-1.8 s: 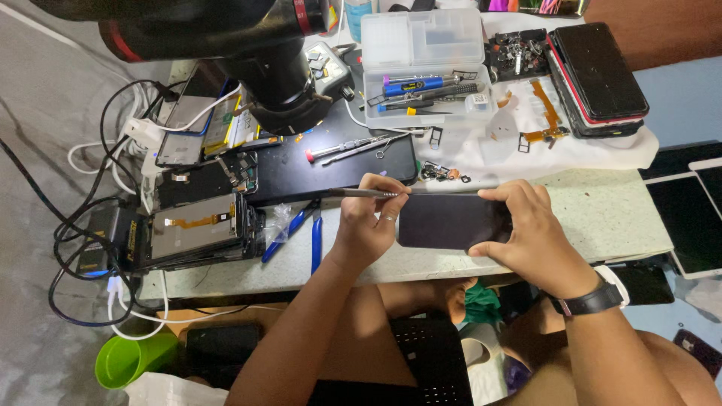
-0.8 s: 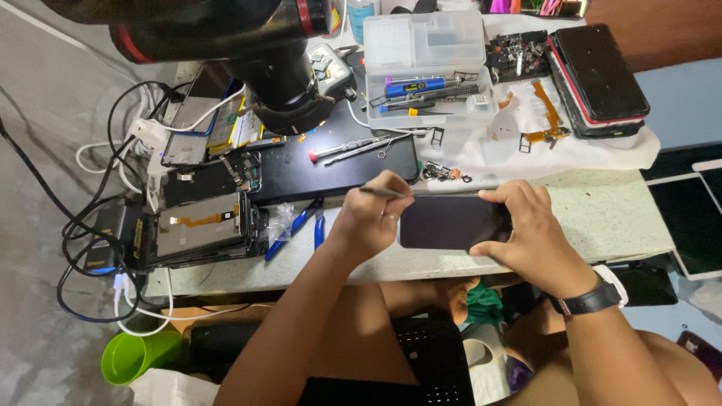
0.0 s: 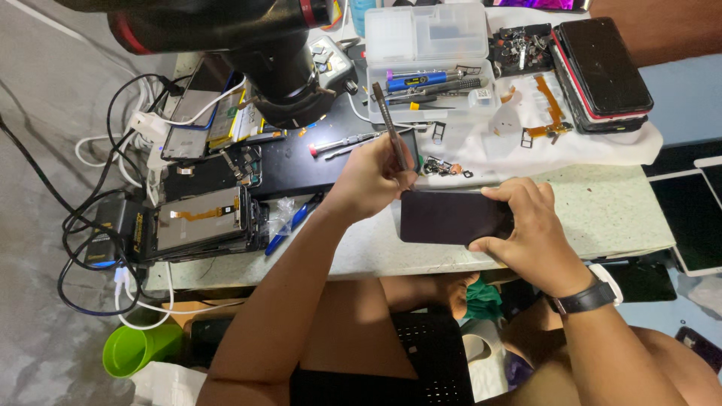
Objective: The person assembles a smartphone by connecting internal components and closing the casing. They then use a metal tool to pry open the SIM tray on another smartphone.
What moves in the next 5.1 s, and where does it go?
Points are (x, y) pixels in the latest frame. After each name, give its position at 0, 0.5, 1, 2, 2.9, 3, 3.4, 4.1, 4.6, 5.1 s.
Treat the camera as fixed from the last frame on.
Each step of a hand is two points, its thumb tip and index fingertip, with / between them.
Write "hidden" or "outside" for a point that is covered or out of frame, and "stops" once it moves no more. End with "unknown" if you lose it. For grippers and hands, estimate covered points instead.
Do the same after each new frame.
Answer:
dark blue-gray smartphone: (456, 218) (456, 220) (455, 218) (463, 215) (467, 220) (468, 221) (509, 161) (490, 165) (491, 187) (498, 194)
silver metal craft knife: (390, 130) (379, 171) (394, 129) (378, 282) (369, 283) (360, 276) (408, 198) (406, 208) stops
left hand: (413, 177)/(407, 167) (411, 192)/(404, 183) (416, 179)/(410, 167) (400, 241)/(402, 241) (398, 244)/(391, 245) (387, 236)/(378, 237) (382, 222)/(379, 207) (374, 217)/(382, 203) (422, 191)/(409, 170) (506, 268)/(482, 258)
right hand: (474, 249)/(489, 193) (474, 251)/(487, 193) (475, 249)/(489, 193) (487, 225)/(494, 200) (489, 231)/(503, 215) (491, 232)/(500, 215) (535, 185)/(523, 176) (517, 176)/(491, 163) (569, 162)/(507, 171) (512, 171)/(507, 156)

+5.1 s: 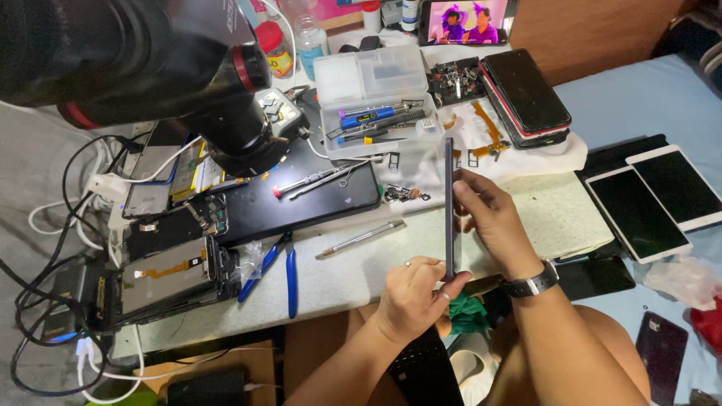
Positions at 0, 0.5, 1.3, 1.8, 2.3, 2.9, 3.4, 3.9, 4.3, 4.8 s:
dark blue-gray smartphone: (449, 210) (450, 205) (453, 203) (505, 193) (564, 190) (490, 211) (441, 226) (447, 227) stops
SIM ejector pin: (345, 179) (345, 179) (345, 179) (345, 179) (345, 179) (353, 188) (381, 190) (412, 193) stops
left hand: (465, 278)/(441, 272) (465, 277)/(441, 266) (457, 268)/(432, 271) (426, 271)/(432, 269) (339, 199)/(343, 191) (359, 207)/(345, 206) (392, 211)/(386, 210) (403, 188)/(402, 185) (409, 190)/(407, 187) (412, 189)/(406, 185)
right hand: (459, 187)/(454, 173) (459, 183)/(451, 175) (454, 195)/(460, 171) (539, 162)/(481, 161) (618, 142)/(530, 152) (494, 171)/(465, 173) (422, 205)/(436, 183) (429, 203)/(439, 185) (435, 198)/(434, 192) (434, 197)/(435, 192)

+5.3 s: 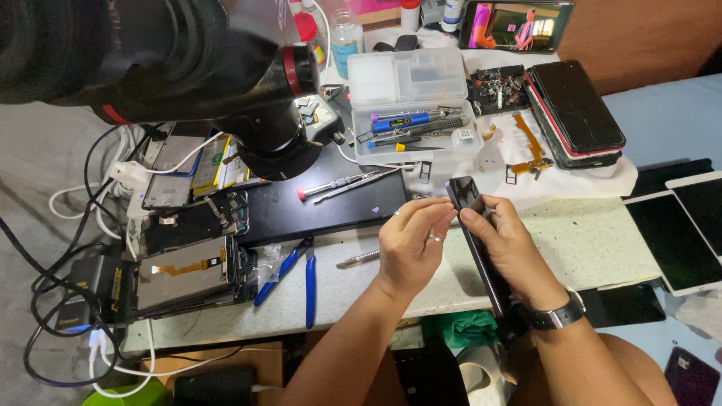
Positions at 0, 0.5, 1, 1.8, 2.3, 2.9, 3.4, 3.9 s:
SIM ejector pin: (453, 211) hidden hidden (447, 211) (442, 213) (437, 224) (442, 217) (441, 219)
left hand: (450, 211)/(445, 203) (444, 209)/(441, 200) (436, 208)/(437, 201) (440, 207)/(438, 203) (435, 207)/(434, 205) (434, 209)/(433, 204) (432, 211)/(434, 202) (430, 213)/(435, 205)
right hand: (467, 214)/(470, 204) (464, 215)/(472, 203) (459, 218)/(474, 201) (460, 217)/(474, 199) (456, 221)/(478, 199) (447, 225)/(479, 201) stops

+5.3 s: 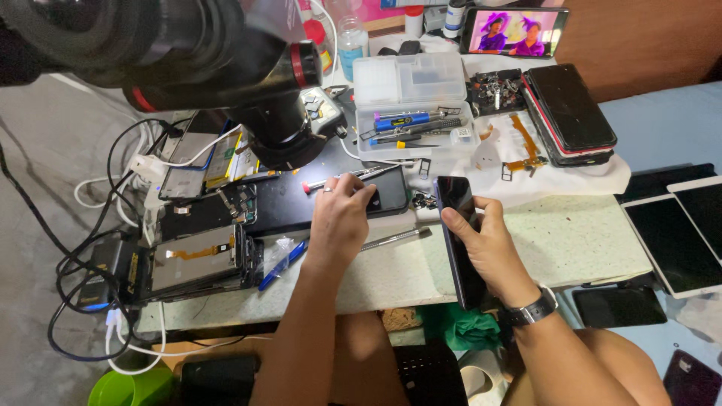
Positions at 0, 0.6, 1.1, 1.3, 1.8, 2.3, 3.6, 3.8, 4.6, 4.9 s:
dark blue-gray smartphone: (461, 241) (453, 242) (468, 240) (470, 244) (476, 257) (476, 255) (485, 248) (484, 243) stops
SIM card tray: hidden hidden hidden hidden (434, 235) (429, 236) (431, 262) stops
left hand: (364, 200)/(375, 187) (415, 200)/(418, 187) (419, 220)/(420, 205) (423, 228)/(424, 212) (424, 233)/(431, 217) (419, 235)/(430, 218) (456, 212)/(456, 202) (453, 207)/(452, 200) stops
right hand: (448, 214)/(464, 205) (432, 224)/(467, 202) (436, 242)/(487, 195) (441, 251)/(490, 200) (446, 252)/(495, 213) (449, 247)/(497, 212) (481, 221)/(474, 202) (472, 225)/(479, 197) (461, 234)/(493, 188) (459, 235)/(494, 189)

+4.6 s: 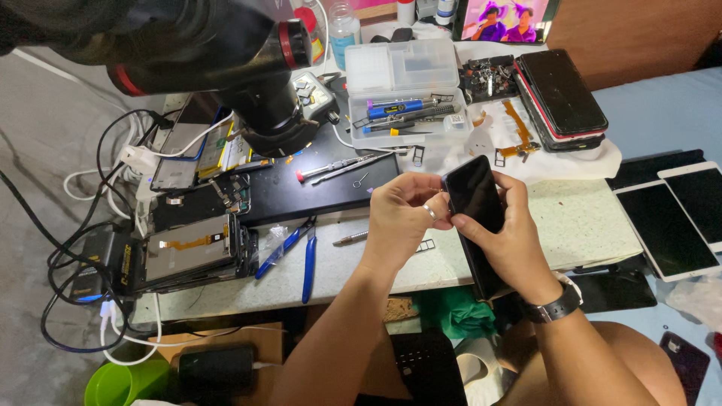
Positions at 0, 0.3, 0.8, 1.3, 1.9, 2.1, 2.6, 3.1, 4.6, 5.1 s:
dark blue-gray smartphone: (478, 227) (479, 226) (501, 184) (536, 184) (537, 177) (537, 176) (536, 176) (534, 177) (520, 179) (509, 196)
left hand: (448, 193)/(446, 187) (448, 193)/(446, 190) (485, 201)/(484, 181) (523, 206)/(528, 183) (523, 197)/(530, 177) (522, 198)/(527, 178) (522, 199)/(526, 178) (520, 201)/(527, 178) (483, 242)/(499, 177) (476, 259)/(487, 214)
right hand: (456, 221)/(489, 175) (454, 222)/(489, 176) (494, 206)/(522, 151) (529, 200)/(546, 158) (535, 196)/(551, 149) (534, 198)/(550, 150) (532, 198)/(549, 150) (528, 200)/(546, 153) (493, 237)/(546, 159) (481, 253)/(523, 181)

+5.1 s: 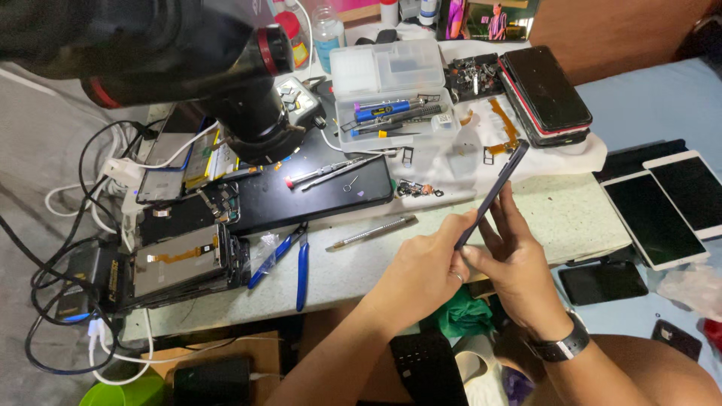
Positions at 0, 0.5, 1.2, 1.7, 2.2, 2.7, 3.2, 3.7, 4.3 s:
dark blue-gray smartphone: (492, 195) (491, 198) (505, 190) (504, 201) stops
right hand: (468, 253)/(505, 180) (466, 261)/(504, 183) (469, 255)/(504, 182) (475, 256)/(494, 196) (478, 254)/(505, 190) stops

